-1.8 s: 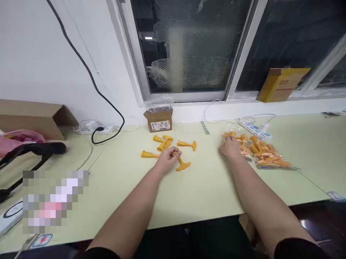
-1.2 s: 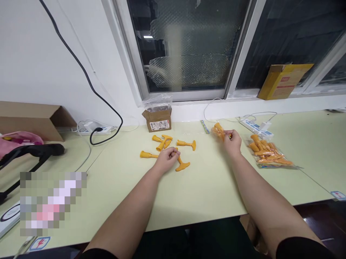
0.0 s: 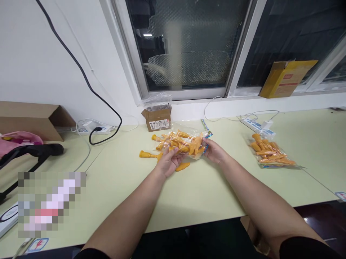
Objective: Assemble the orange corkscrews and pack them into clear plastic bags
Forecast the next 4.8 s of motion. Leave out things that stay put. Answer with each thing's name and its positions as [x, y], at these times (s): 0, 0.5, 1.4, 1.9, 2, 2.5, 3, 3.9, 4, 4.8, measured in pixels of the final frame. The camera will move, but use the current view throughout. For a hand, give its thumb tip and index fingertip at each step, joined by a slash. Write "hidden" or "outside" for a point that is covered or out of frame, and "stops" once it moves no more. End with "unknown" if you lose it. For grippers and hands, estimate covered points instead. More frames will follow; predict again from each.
clear plastic bag with colorful header: [185, 142] [198, 146] [206, 146] [218, 143] [220, 142] [248, 131] [202, 137] [190, 151] [190, 150] [190, 144]
left hand: [179, 148]/[178, 144] [180, 149]/[176, 141] [183, 155]/[180, 146] [184, 158]/[185, 154] [184, 158]/[185, 155] [184, 159]/[186, 157] [180, 152]/[177, 141] [170, 142]/[166, 144] [169, 141]/[165, 143] [173, 146]/[165, 140]
right hand: [201, 138]/[198, 140] [211, 133]/[211, 135] [219, 133]/[222, 138] unknown

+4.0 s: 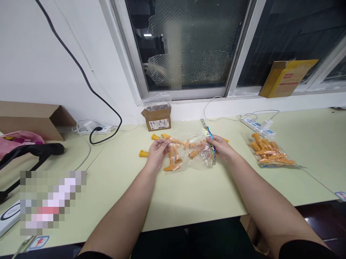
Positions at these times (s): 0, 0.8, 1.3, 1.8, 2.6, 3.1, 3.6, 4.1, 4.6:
clear plastic bag with colorful header: [189, 150] [189, 144] [187, 136] [187, 142] [185, 141] [187, 143] [195, 130] [191, 127] [191, 127]
left hand: [169, 141]/[164, 142] [172, 146]/[165, 140] [166, 141]/[156, 139] [167, 143]/[164, 144] [161, 137]/[160, 138] [172, 147]/[168, 138] [171, 147]/[166, 136] [172, 150]/[170, 141] [172, 151]/[171, 143]
right hand: [206, 138]/[207, 141] [209, 135]/[209, 136] [205, 144]/[204, 140] [208, 137]/[209, 137] [206, 145]/[203, 142] [206, 142]/[204, 139] [207, 134]/[207, 131] [200, 127]/[202, 124] [201, 124]/[203, 120]

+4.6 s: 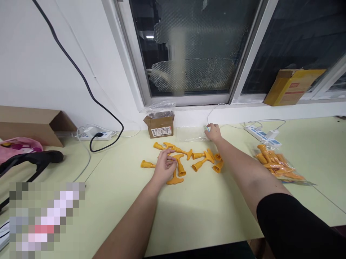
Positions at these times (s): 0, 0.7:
right hand: [205, 131]/[206, 127] [189, 132]/[192, 127]

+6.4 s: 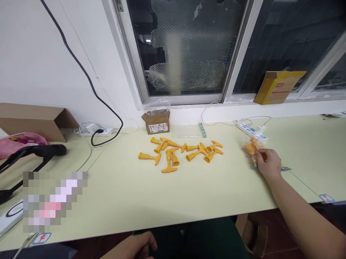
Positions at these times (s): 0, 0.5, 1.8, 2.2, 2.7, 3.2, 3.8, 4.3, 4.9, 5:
clear plastic bag with colorful header: [255, 151] [233, 143] [187, 148] [187, 148] [190, 146] [191, 147] [193, 148] [195, 146] [203, 145] [206, 144]
right hand: [257, 153]/[257, 154] [250, 148]/[251, 149] [197, 143]/[196, 144] [200, 141]/[199, 143] [203, 138]/[201, 139] [205, 137]/[204, 137] [204, 137]/[204, 137] [209, 135]/[208, 134] [218, 131]/[218, 132] [222, 130]/[221, 131]

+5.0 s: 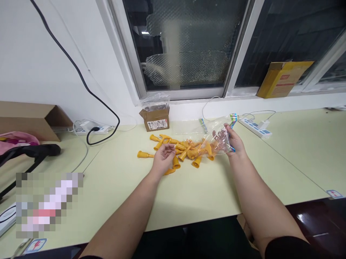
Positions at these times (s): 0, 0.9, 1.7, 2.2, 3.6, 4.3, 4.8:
clear plastic bag with colorful header: [208, 141] [190, 142] [184, 147] [183, 158] [185, 147] [187, 150] [185, 154]
left hand: [177, 152]/[173, 147] [177, 156]/[176, 141] [170, 146]/[153, 134] [174, 150]/[174, 146] [177, 153]/[168, 135] [171, 147]/[170, 142] [180, 155]/[179, 145]
right hand: [226, 126]/[225, 127] [205, 136]/[206, 136] [200, 142]/[195, 144] [198, 153]/[194, 154] [197, 148]/[193, 144] [201, 140]/[201, 137] [198, 150]/[194, 146]

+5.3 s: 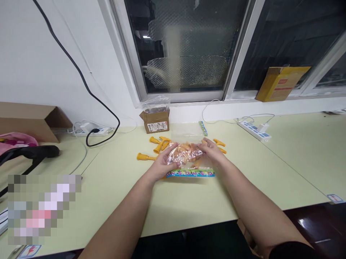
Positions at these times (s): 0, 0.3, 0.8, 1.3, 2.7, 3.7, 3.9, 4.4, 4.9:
clear plastic bag with colorful header: [189, 158] [193, 157] [200, 137] [207, 118] [189, 130] stops
left hand: [181, 164]/[178, 144] [182, 165]/[179, 144] [177, 158]/[172, 140] [177, 159]/[177, 150] [179, 163]/[180, 157] [179, 163]/[178, 158] [178, 163]/[178, 160] [176, 163]/[178, 157] [157, 153]/[150, 147]
right hand: [197, 144]/[201, 136] [205, 138]/[206, 136] [216, 132]/[213, 130] [213, 128]/[211, 125] [190, 136]/[188, 131] [189, 131]/[186, 131] [189, 137]/[188, 138] [195, 154]/[194, 146] [208, 143]/[208, 138]

